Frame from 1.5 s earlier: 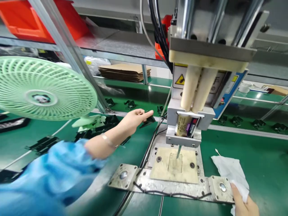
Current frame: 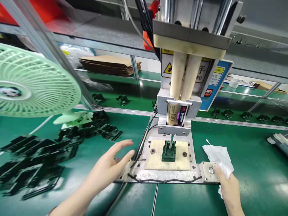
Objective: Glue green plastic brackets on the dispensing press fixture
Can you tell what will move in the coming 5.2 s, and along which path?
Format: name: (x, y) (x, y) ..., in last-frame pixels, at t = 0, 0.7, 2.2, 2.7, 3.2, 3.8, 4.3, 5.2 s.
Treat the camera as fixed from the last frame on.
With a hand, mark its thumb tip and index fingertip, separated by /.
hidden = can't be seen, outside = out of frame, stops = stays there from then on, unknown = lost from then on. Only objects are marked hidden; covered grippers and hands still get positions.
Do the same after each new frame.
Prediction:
green plastic bracket: (169, 151) (169, 151) (169, 151) (169, 151) (169, 151) (169, 151) (170, 151) outside
white wiping cloth: (225, 172) (225, 170) hidden (230, 172) (227, 170) (226, 169) (227, 169) (240, 189)
left hand: (136, 152)/(134, 143) (126, 147)/(126, 145) (136, 143)/(136, 144) (137, 142)/(136, 144) (139, 142)/(136, 141) (163, 159)/(161, 143) (172, 160)/(168, 148) (158, 180)/(176, 202)

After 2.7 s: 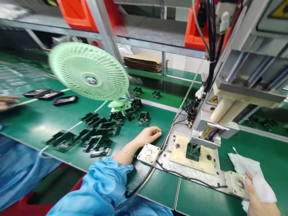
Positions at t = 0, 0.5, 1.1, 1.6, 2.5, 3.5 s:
green plastic bracket: (194, 151) (194, 151) (194, 151) (194, 149) (180, 207) (201, 211)
white wiping cloth: (262, 191) (259, 187) (258, 186) (258, 186) outside outside
left hand: (164, 133)/(161, 134) (166, 133)/(162, 132) (191, 155)/(187, 138) (197, 158)/(192, 145) (190, 174)/(204, 201) outside/(203, 184)
right hand: (246, 179)/(249, 174) (242, 178)/(246, 174) (243, 176)/(244, 173) (243, 176)/(243, 174) (265, 205)/(263, 207) outside

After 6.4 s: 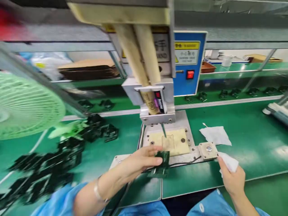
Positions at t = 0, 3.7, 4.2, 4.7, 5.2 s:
green plastic bracket: (161, 163) hidden hidden (168, 141) (168, 141)
white wiping cloth: (228, 162) (217, 142) (217, 142) (223, 148) (223, 148)
right hand: (217, 157)/(217, 156) (205, 141)/(207, 139) (206, 140)/(207, 140) (210, 145)/(214, 144) (211, 144)/(216, 143)

